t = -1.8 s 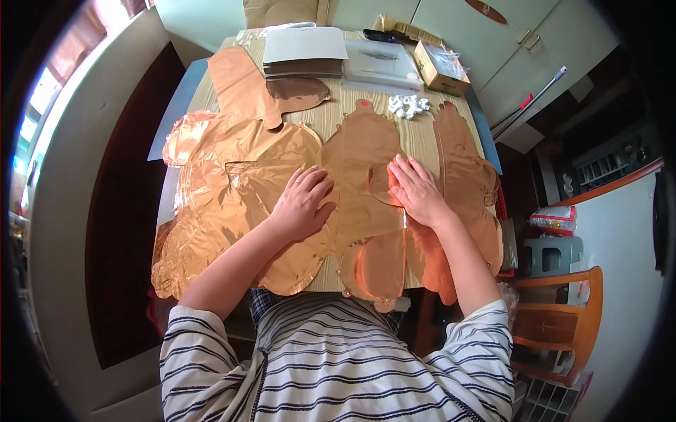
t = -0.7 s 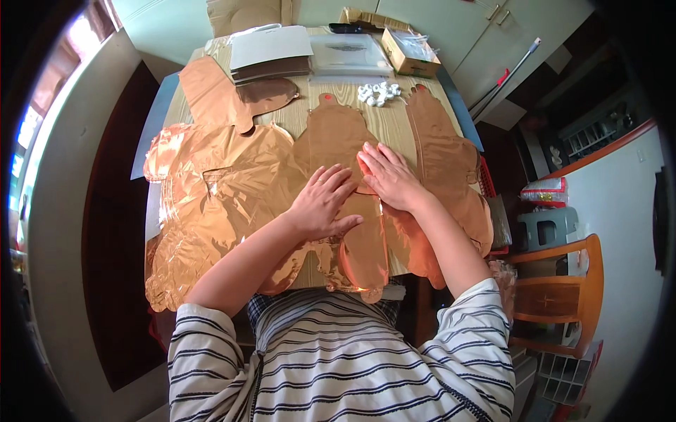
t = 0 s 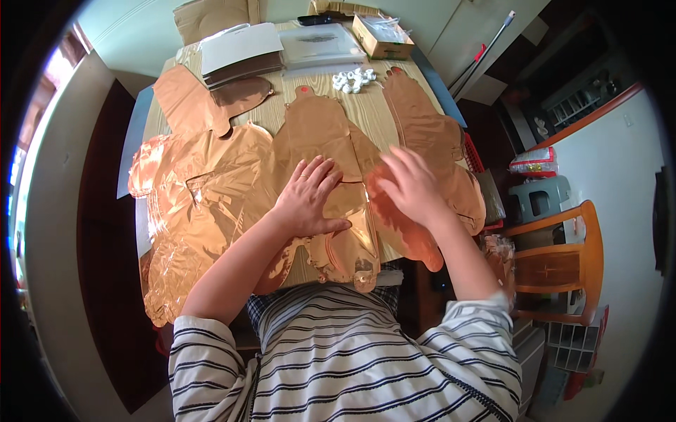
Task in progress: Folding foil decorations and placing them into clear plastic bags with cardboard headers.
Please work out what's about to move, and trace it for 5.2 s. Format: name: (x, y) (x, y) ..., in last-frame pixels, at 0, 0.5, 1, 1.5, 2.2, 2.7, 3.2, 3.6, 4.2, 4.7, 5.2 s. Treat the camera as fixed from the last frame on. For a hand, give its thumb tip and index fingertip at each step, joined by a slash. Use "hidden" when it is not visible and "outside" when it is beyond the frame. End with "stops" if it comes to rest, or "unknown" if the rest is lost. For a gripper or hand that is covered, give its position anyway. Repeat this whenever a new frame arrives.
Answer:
copper foil letter balloon: (330, 184) (336, 184) (328, 186) (327, 186) (324, 187) (321, 190) (306, 196) (305, 197) (322, 196) (323, 193) (325, 190)
left hand: (345, 225)/(337, 171) (345, 224)/(338, 171) (317, 216)/(333, 170) (322, 217)/(333, 171) (347, 163)/(351, 144) (350, 143)/(342, 127) (278, 284)/(279, 294) (260, 288)/(268, 291) (325, 258)/(330, 239) (310, 216)/(306, 177) (313, 211)/(304, 168)
right hand: (382, 180)/(388, 158) (406, 248)/(413, 252) (372, 174)/(372, 157) (342, 191)/(350, 153) (348, 197)/(353, 162) (347, 244)/(352, 201) (347, 247)/(349, 203) (343, 183)/(344, 152) (343, 186)/(341, 154) (331, 194)/(328, 170) (323, 199)/(321, 185)

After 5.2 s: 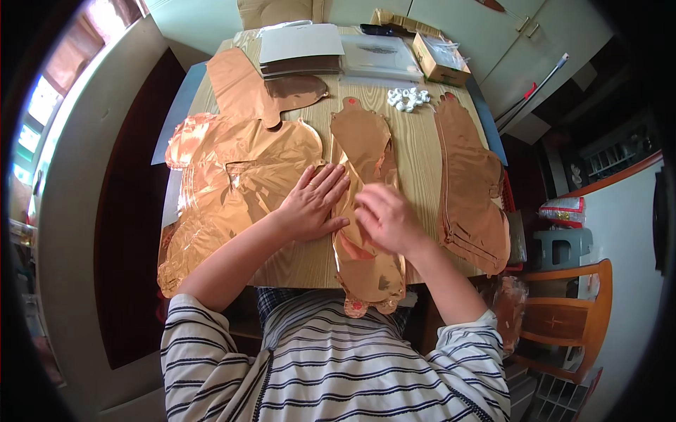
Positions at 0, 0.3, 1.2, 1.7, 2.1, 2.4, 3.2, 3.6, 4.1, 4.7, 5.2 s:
copper foil letter balloon: (363, 203) (364, 202) (364, 200) (366, 194) (361, 191) (360, 189) (359, 182) stops
FALL printed cardboard header card: (302, 42) (302, 42) (302, 42) (302, 42) (301, 41) (303, 41) (371, 92) (364, 91) (399, 85) (455, 122) (365, 220)
gray-backed cardboard header card: hidden hidden hidden hidden hidden hidden (364, 86) (350, 46) (320, 45) (291, 47) (291, 47)
left hand: (346, 220)/(346, 176) (345, 215)/(345, 172) (337, 153)/(341, 141) (324, 108)/(327, 94) (290, 65)/(290, 56) (284, 65)/(283, 64) (348, 125)/(359, 104) (310, 86)/(319, 92) (287, 45)/(288, 53) (305, 136)/(301, 113) (326, 295)/(330, 272)
right hand: (359, 211)/(360, 196) (387, 183)/(386, 164) (333, 274)/(331, 245) (361, 219)/(366, 185) (357, 224)/(363, 192) (358, 222)/(360, 194) (396, 106)/(384, 108) (403, 130)/(388, 134) (418, 109)/(423, 112) (491, 164)/(501, 160) (341, 273)/(338, 257)

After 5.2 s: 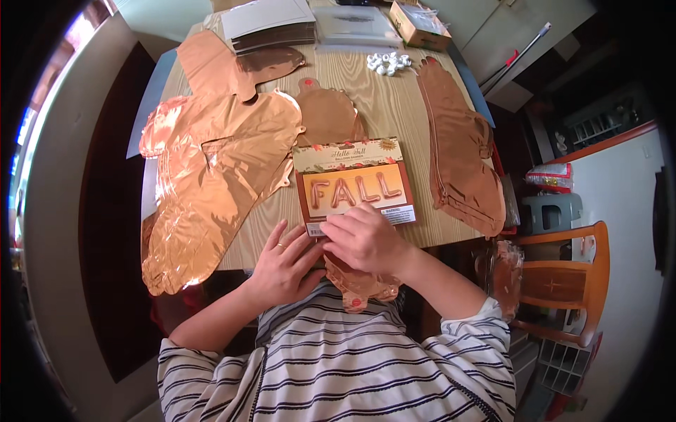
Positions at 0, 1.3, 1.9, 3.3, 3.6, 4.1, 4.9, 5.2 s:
copper foil letter balloon: (333, 127) (369, 275) (365, 254) (382, 223) (386, 231) (389, 261) (346, 246) (344, 249)
FALL printed cardboard header card: (354, 185) (365, 209) (361, 206) (320, 226) (316, 230) (317, 211) (292, 217) (290, 214)
left hand: (320, 271)/(321, 245) (315, 254)/(332, 230) (321, 257)/(322, 242) (350, 278)/(367, 261) (341, 278)/(357, 263) (323, 257)/(342, 238) (319, 274)/(321, 256) (322, 272)/(321, 256)
right hand: (334, 245)/(328, 227) (400, 255)/(394, 243) (392, 253)/(398, 241) (395, 249)/(375, 244) (427, 261)/(424, 241) (419, 253)/(412, 258) (387, 255)/(393, 253) (376, 257)/(375, 238)

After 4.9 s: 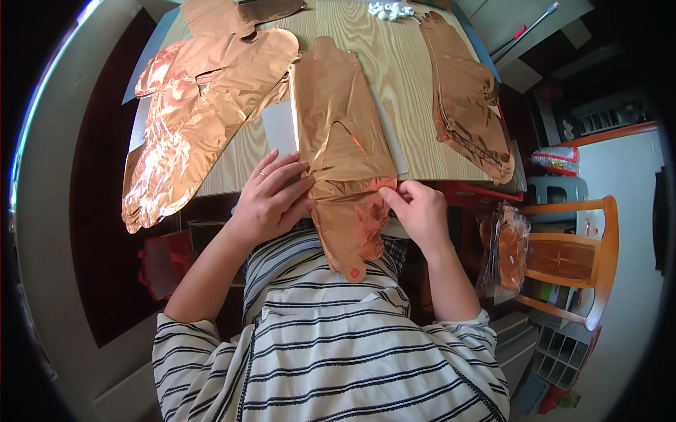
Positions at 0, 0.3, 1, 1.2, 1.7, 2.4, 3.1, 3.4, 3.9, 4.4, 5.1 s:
copper foil letter balloon: (338, 153) (336, 154) (346, 132) (351, 127) (349, 127) (350, 126) (364, 49) (356, 109) (354, 105) (357, 111) (357, 131)
FALL printed cardboard header card: (281, 129) (279, 129) (292, 131) (295, 129) (295, 132) (295, 133) (289, 59) (302, 115) (400, 129) (400, 129) (341, 164)
left hand: (309, 201)/(312, 179) (312, 201)/(312, 180) (317, 201)/(319, 182) (320, 200)/(324, 180) (316, 204)/(321, 188) (312, 193)/(318, 185) (305, 125)/(314, 115) (316, 179)/(331, 165) (343, 148)/(358, 131) (357, 77)/(368, 43) (343, 205)/(363, 162)
right hand: (387, 190)/(395, 190) (375, 186)/(374, 161) (382, 187)/(381, 165) (383, 189)/(382, 165) (382, 189)/(374, 170) (382, 182)/(378, 169) (423, 120)/(424, 103) (401, 172)/(398, 147) (347, 203)/(325, 164) (349, 202)/(325, 161) (408, 188)/(403, 201)

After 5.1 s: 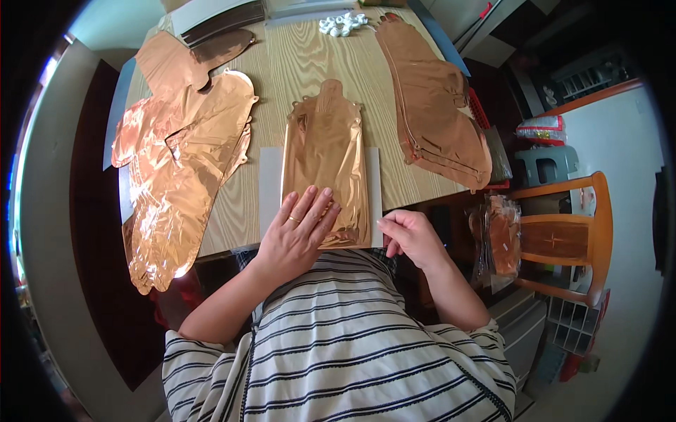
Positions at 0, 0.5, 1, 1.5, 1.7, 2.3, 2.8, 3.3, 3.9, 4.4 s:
copper foil letter balloon: (325, 171) (322, 168) (328, 168) (321, 174) (318, 174) (311, 169) (325, 142) (323, 139) (330, 138) (332, 137)
FALL printed cardboard header card: (317, 200) (422, 101) (271, 201) (263, 206) (307, 228) (323, 249) (275, 219) stops
left hand: (325, 243)/(335, 203) (314, 227)/(323, 205) (329, 226)/(335, 202) (327, 254)/(323, 210) (311, 241)/(304, 201) (314, 238)/(301, 195) (296, 189)/(299, 155) (287, 182)/(299, 154) (305, 173)/(304, 144) (292, 143)/(286, 111)
right hand: (382, 218)/(380, 229) (461, 137)/(457, 134) (387, 215)/(379, 216) (371, 225)/(366, 214) (371, 222)/(365, 211) (376, 215)/(388, 217) (390, 189)/(402, 180) (336, 220)/(319, 193) (335, 221)/(314, 197) (326, 230)/(308, 201)

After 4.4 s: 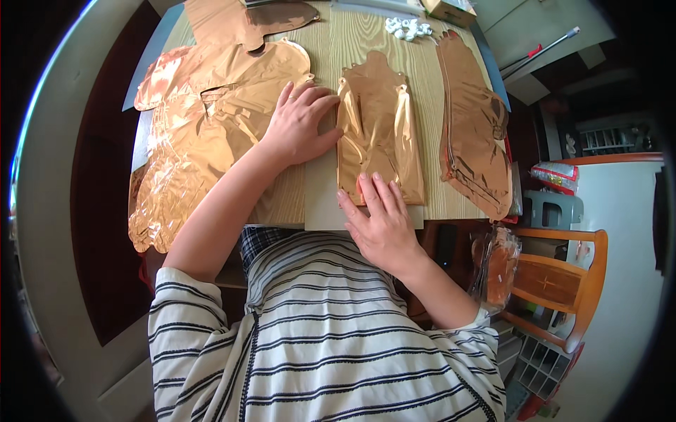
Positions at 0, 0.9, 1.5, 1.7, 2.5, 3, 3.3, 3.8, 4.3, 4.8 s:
copper foil letter balloon: (378, 135) (373, 150) (391, 180) (386, 178) (378, 202) (378, 208) (374, 217) (369, 222) (365, 246) (361, 251)
FALL printed cardboard header card: (322, 195) (354, 228) (334, 228) (331, 228) (325, 239) (329, 241) (326, 243) (324, 254) (323, 266) (324, 274)
left hand: (335, 130)/(337, 97) (331, 187)/(341, 160) (324, 179)/(311, 128) (341, 192)/(327, 126) (333, 198)/(330, 143) (335, 202)/(342, 158) (329, 206)/(339, 185) (323, 215)/(328, 195) (316, 224)/(316, 209) (316, 217)/(313, 193)
right hand: (349, 225)/(341, 193) (413, 217)/(421, 225) (415, 235)/(413, 236) (410, 241)/(408, 238) (412, 234)/(426, 182) (418, 217)/(416, 190) (412, 228)/(410, 197) (414, 233)/(417, 203) (410, 239)/(408, 224) (407, 235)/(409, 229)

